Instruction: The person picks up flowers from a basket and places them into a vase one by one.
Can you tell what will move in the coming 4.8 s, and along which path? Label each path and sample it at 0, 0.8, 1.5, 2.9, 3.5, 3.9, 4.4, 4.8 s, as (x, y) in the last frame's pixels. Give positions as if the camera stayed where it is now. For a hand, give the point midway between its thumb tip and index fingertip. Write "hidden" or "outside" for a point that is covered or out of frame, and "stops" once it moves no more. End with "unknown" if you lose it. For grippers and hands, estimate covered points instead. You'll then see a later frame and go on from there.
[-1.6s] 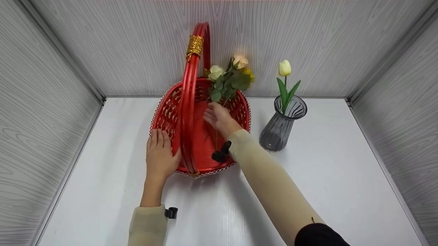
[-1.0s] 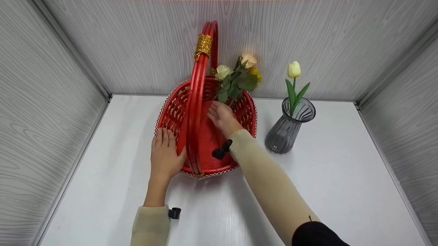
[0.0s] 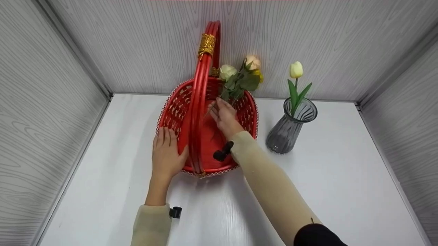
peach rose: (236, 84) (233, 83) (230, 84) (239, 88) (243, 91) (245, 94) (253, 97) (264, 97)
right hand: (214, 95) (215, 96) (215, 99) (226, 111) (230, 117) (235, 123) (247, 131) (254, 131)

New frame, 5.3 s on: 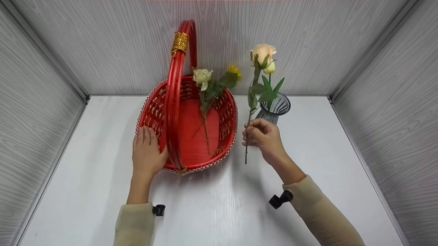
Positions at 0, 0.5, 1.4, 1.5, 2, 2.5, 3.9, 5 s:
peach rose: (255, 92) (271, 89) (292, 82) (295, 80) (298, 70) (315, 61) (295, 65) (291, 87)
right hand: (244, 126) (259, 119) (278, 105) (280, 104) (281, 90) (289, 79) (277, 87) (282, 93)

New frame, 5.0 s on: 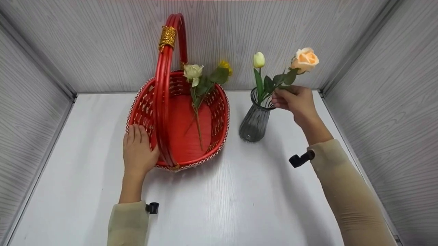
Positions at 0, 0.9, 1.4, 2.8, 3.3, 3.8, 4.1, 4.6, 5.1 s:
peach rose: (282, 81) (279, 93) stops
right hand: (273, 87) (264, 95) (237, 98) (196, 107) (195, 107) (196, 108) (197, 108) (195, 111) (193, 113)

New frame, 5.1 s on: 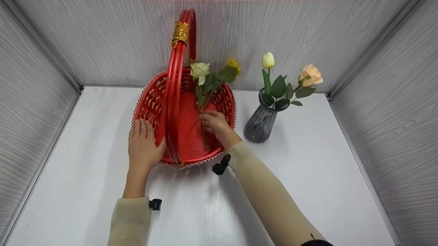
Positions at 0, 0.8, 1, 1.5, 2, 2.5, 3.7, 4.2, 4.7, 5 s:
white rose: (201, 98) (196, 106) (196, 106) (183, 105) (195, 96) (192, 97) (206, 91) (209, 90) (218, 91) (222, 94)
right hand: (199, 111) (197, 111) (196, 112) (193, 114) (193, 112) (191, 112) (202, 104) (205, 105) (214, 106) (220, 109)

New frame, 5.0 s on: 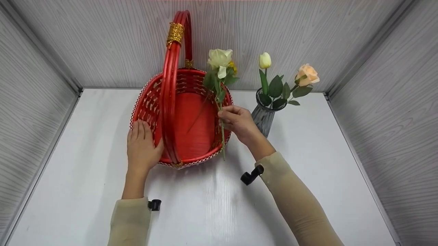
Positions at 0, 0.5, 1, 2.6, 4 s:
white rose: (220, 94) (230, 93) (242, 87) (283, 73) (306, 51)
right hand: (217, 109) (226, 109) (237, 105) (274, 88) (290, 63)

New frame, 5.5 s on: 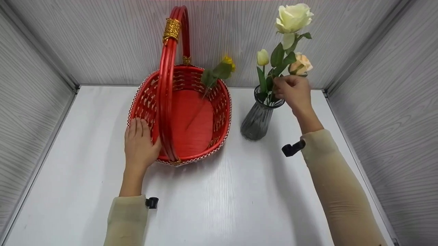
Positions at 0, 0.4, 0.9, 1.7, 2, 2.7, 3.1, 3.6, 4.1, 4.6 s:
white rose: (281, 64) (279, 66) (276, 82) (274, 87) stops
right hand: (271, 78) (271, 82) (277, 88) (265, 104) (244, 106) (210, 101) (204, 100) (199, 99) (197, 97) (200, 95)

